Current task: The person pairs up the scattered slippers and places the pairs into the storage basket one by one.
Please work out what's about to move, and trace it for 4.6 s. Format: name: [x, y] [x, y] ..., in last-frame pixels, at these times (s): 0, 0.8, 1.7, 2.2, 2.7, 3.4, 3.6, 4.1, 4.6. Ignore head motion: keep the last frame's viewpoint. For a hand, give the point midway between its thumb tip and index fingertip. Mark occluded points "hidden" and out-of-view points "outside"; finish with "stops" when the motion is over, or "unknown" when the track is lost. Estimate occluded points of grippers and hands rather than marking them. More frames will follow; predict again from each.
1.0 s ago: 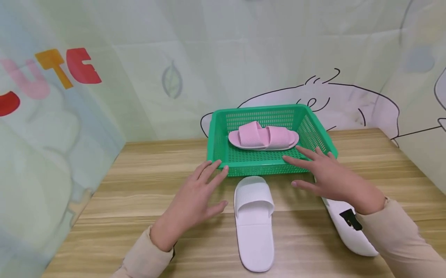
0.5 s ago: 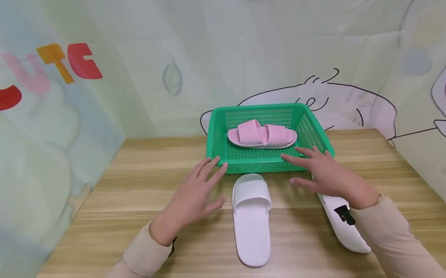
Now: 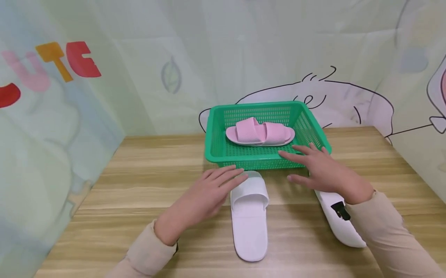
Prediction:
white slipper: [249, 215] [250, 214] [246, 215] [247, 214] [246, 216] [237, 216] stops
left hand: [229, 184] [239, 194] [232, 196] [231, 201] [231, 205] [225, 210] stops

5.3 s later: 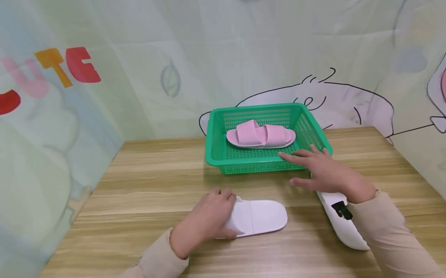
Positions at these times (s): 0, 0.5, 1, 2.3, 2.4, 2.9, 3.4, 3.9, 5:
white slipper: [336, 208] [336, 208] [336, 208] [340, 205] [339, 205] [333, 201] [328, 203] stops
right hand: [275, 168] [287, 164] [314, 169] [315, 180] [316, 178] [323, 178] [326, 183] [325, 197] [325, 200]

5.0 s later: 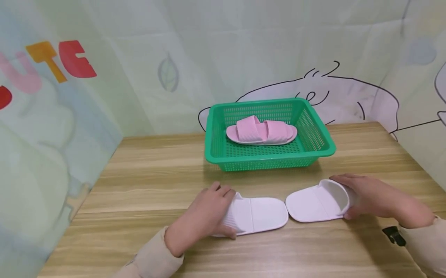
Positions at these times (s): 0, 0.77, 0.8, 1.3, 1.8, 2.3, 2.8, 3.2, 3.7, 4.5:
white slipper: [241, 215] [238, 213] [239, 212] [247, 200] [250, 189] [249, 187] [246, 187] [245, 188] [246, 188] [252, 194]
white slipper: [330, 202] [330, 202] [331, 202] [330, 202] [330, 202] [330, 202] [332, 201] [329, 197] [327, 196] [314, 198]
left hand: [227, 213] [225, 209] [225, 208] [229, 199] [233, 185] [233, 183] [230, 182] [229, 182] [229, 183] [233, 189]
right hand: [327, 198] [326, 198] [326, 198] [325, 198] [326, 198] [326, 198] [326, 196] [326, 192] [325, 193] [311, 194]

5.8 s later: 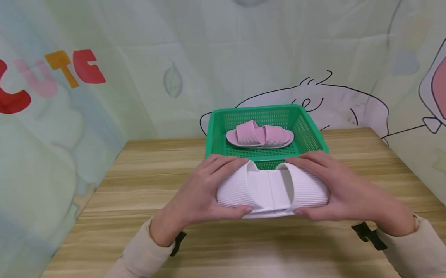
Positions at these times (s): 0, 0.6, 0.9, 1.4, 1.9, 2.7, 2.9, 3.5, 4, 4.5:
white slipper: [256, 190] [259, 191] [261, 192] [261, 195] [262, 192] [278, 193] [284, 191] [293, 190] [294, 182] [290, 160]
white slipper: [284, 193] [283, 195] [282, 196] [277, 197] [277, 196] [297, 198] [303, 198] [312, 196] [312, 188] [308, 167]
left hand: [240, 185] [244, 186] [246, 187] [248, 189] [248, 187] [232, 176] [228, 174] [226, 178] stops
right hand: [280, 187] [274, 190] [270, 191] [265, 193] [263, 195] [283, 198] [289, 198] [298, 195] [300, 190] [297, 169]

